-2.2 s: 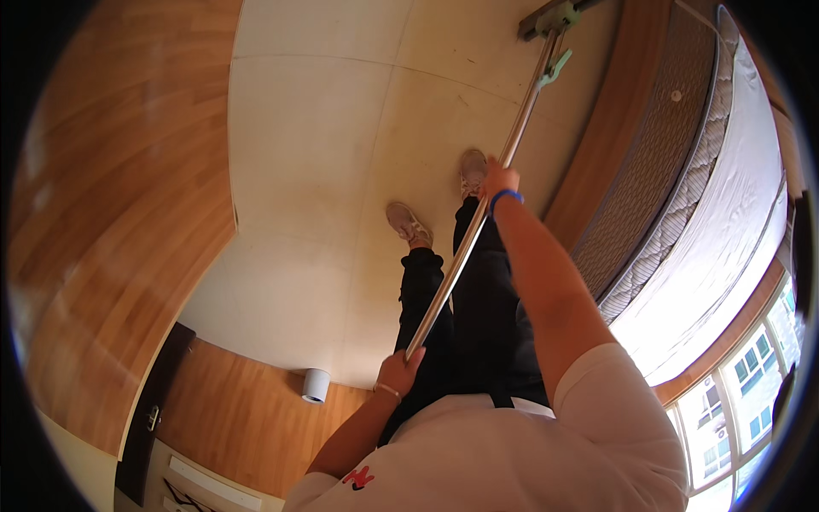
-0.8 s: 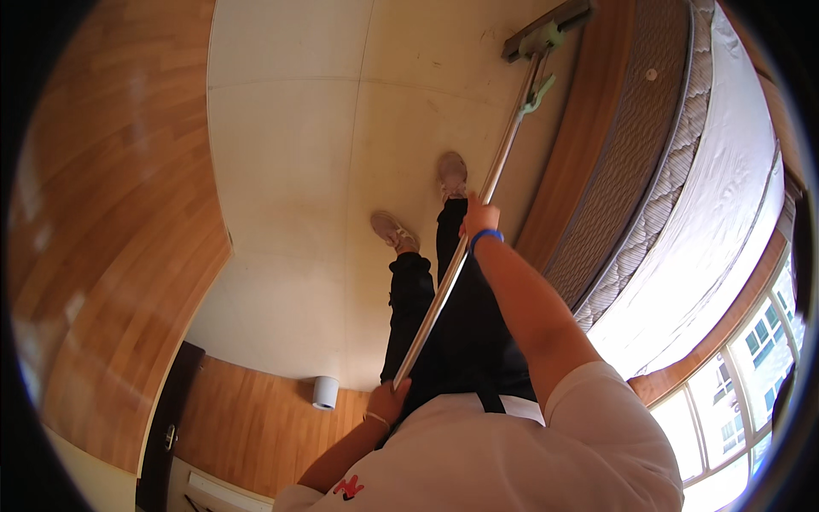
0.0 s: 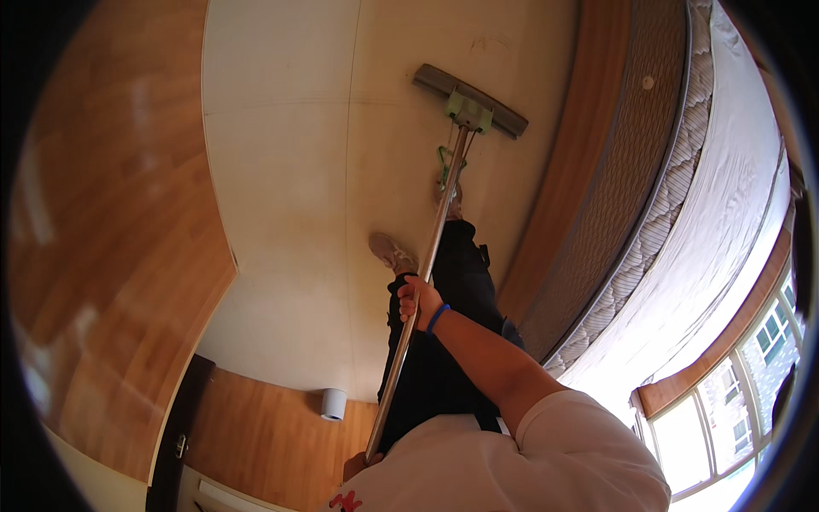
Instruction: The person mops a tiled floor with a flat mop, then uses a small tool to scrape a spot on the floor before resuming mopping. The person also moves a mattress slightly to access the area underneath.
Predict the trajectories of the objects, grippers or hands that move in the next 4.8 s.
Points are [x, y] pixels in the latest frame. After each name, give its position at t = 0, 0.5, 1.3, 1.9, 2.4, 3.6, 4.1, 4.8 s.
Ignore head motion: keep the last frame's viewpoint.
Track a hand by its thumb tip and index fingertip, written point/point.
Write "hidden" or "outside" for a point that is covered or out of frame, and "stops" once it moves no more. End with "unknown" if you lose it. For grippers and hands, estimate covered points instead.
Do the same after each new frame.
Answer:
sponge mop with metal handle and green fittings: [442, 218] [471, 146] [397, 279] [341, 362] [303, 311] hidden hidden hidden
left hand: [380, 457]/[368, 467] [444, 268]/[432, 283] [326, 435]/[314, 439] [299, 450]/[287, 447] [312, 452]/[309, 448] [284, 394]/[288, 396] [207, 381]/[210, 382] [178, 365]/[181, 365]
right hand: [406, 276]/[402, 296] [457, 97]/[487, 69] [358, 355]/[356, 339] [351, 352]/[349, 342] [316, 321]/[325, 314] [204, 376]/[202, 370] [170, 358]/[169, 354] [144, 325]/[144, 322]

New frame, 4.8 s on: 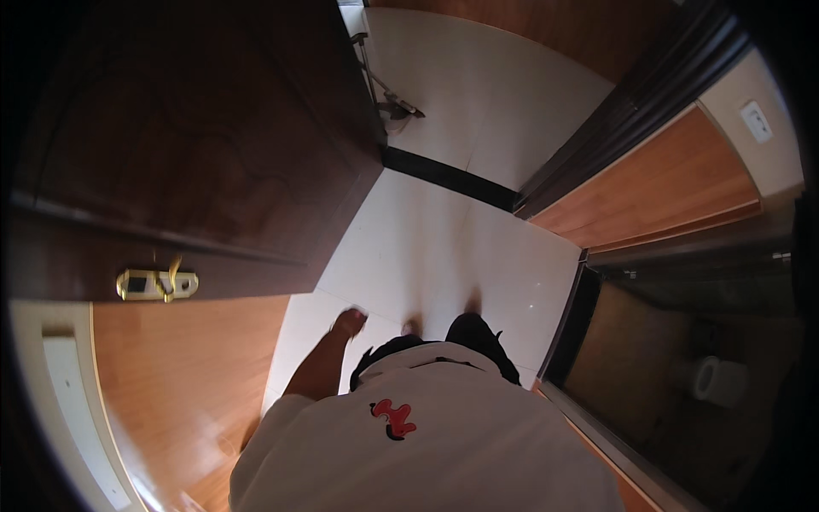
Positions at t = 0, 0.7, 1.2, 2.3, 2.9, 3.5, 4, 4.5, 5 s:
left hand: [365, 317]/[362, 323] [363, 216]/[363, 223] [412, 26]/[412, 31] outside [315, 10]/[316, 11] outside outside outside outside
right hand: [513, 385]/[515, 387] [514, 120]/[515, 125] [533, 101]/[535, 106] [441, 3]/[444, 5] outside outside outside outside outside

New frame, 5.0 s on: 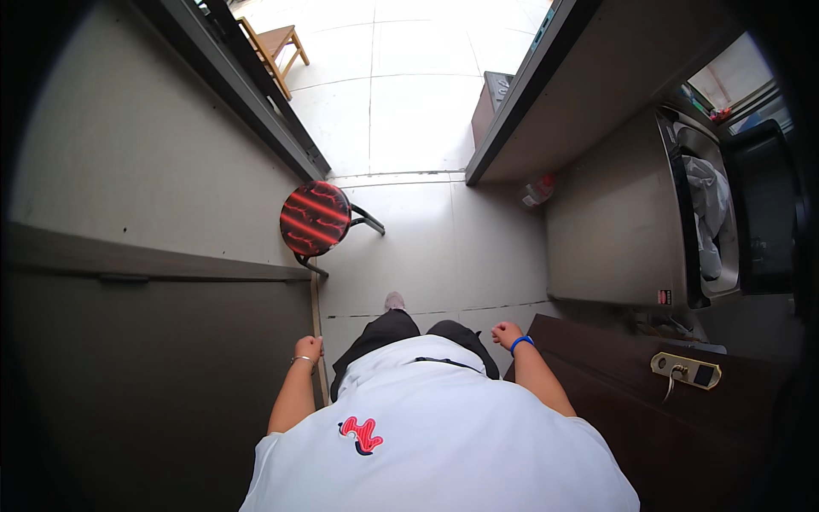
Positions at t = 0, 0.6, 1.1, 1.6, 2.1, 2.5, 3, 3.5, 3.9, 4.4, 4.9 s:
left hand: [324, 336]/[322, 347] [365, 195]/[360, 205] [350, 120]/[346, 126] [381, 53]/[378, 55] [390, 25]/[387, 26] outside [484, 3]/[480, 3] [550, 4]/[547, 5] [552, 18]/[548, 18] [562, 20]/[558, 19] [558, 21]/[555, 21]
right hand: [494, 329]/[495, 331] [512, 214]/[513, 218] [468, 127]/[472, 131] [491, 82]/[493, 88] [495, 56]/[495, 61] [504, 61]/[502, 66] [560, 50]/[559, 54] [584, 83]/[580, 85] [613, 118]/[614, 123] [613, 121]/[614, 123] [595, 49]/[596, 53]

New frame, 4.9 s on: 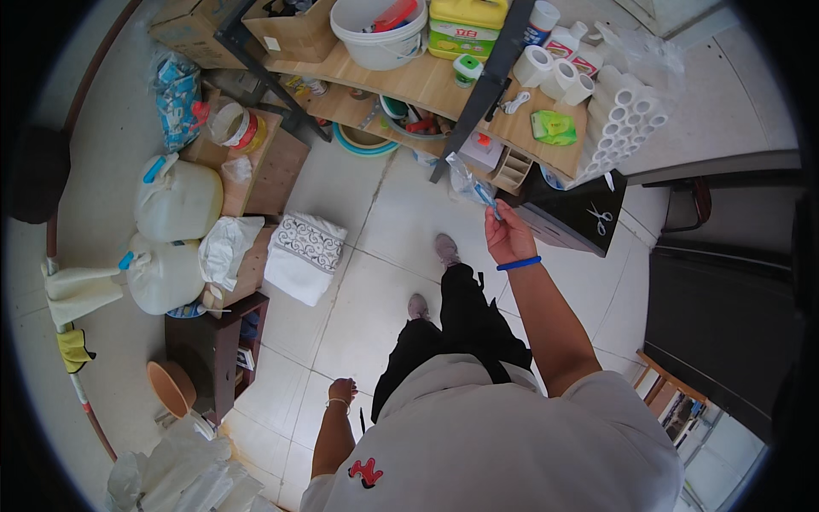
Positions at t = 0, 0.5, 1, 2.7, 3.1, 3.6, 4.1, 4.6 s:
small metal scraper with blue handle: [485, 196] [606, 338] [676, 333] [725, 109] [723, 78] [706, 47] [692, 26] outside
left hand: [352, 377]/[356, 381] [388, 301]/[389, 306] [558, 315]/[552, 317] [724, 103]/[722, 102] [720, 72]/[720, 73] [701, 40]/[700, 41] [663, 10]/[659, 11] outside
right hand: [499, 209]/[497, 202] [597, 352]/[599, 345] [667, 346]/[670, 341] [731, 118]/[725, 116] [726, 83]/[722, 82] [710, 50]/[708, 51] [695, 28]/[693, 29] outside

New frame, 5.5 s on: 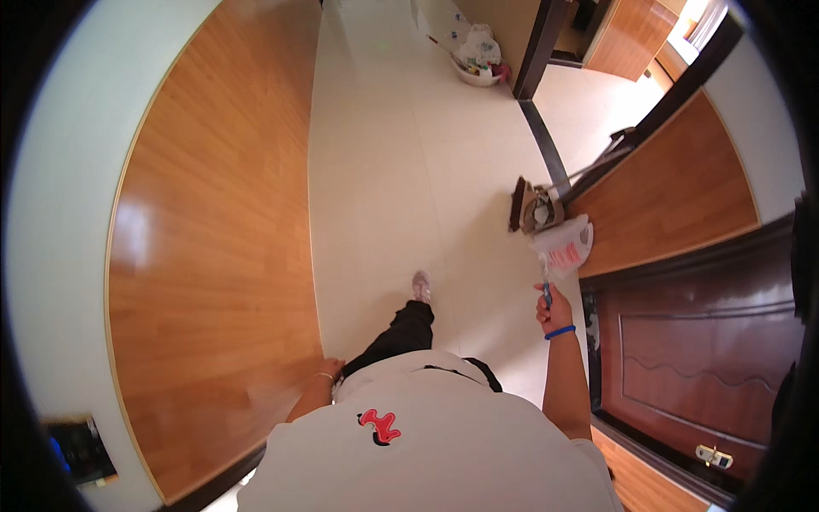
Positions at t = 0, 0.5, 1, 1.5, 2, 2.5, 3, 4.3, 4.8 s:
small metal scraper with blue handle: [545, 280] [560, 250] [579, 163] [585, 103] [632, 102] [645, 108] [663, 118] [698, 109] [704, 98]
left hand: [342, 361]/[339, 365] [389, 182]/[388, 190] [397, 178]/[397, 183] [460, 60]/[457, 63] [554, 65]/[551, 66] [600, 66]/[599, 67] [632, 69]/[629, 72] [678, 76]/[676, 76] [681, 71]/[679, 71]
right hand: [552, 287]/[538, 291] [564, 251]/[552, 251] [564, 107]/[560, 111] [583, 105]/[581, 106] [627, 100]/[627, 102] [642, 106]/[637, 106] [661, 114]/[660, 120] [699, 108]/[700, 113] [702, 97]/[703, 99]

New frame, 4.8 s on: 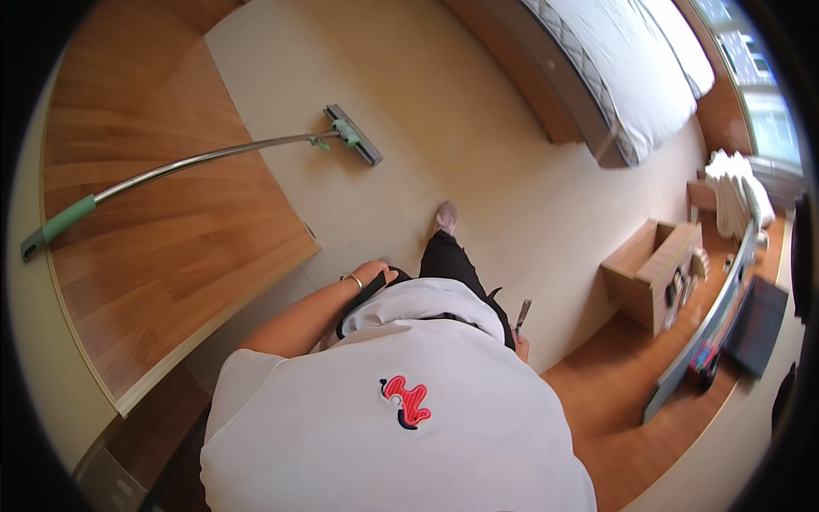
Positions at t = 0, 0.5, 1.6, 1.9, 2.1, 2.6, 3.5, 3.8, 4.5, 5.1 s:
small metal scraper with blue handle: [522, 316] [544, 164] outside [410, 4] [402, 13] [380, 34] [413, 27] [412, 25] [412, 27] [392, 16]
left hand: [400, 276]/[388, 283] [419, 156]/[409, 171] outside outside outside/[397, 1] outside outside/[405, 3] [406, 1]/[403, 4] [403, 1]/[400, 4] outside
right hand: [510, 324]/[505, 339] [537, 171]/[548, 194] outside [416, 2]/[415, 4] [406, 12]/[404, 14] [389, 34]/[384, 35] [415, 30]/[416, 30] [414, 27]/[415, 28] [413, 26]/[415, 29] [394, 15]/[394, 17]

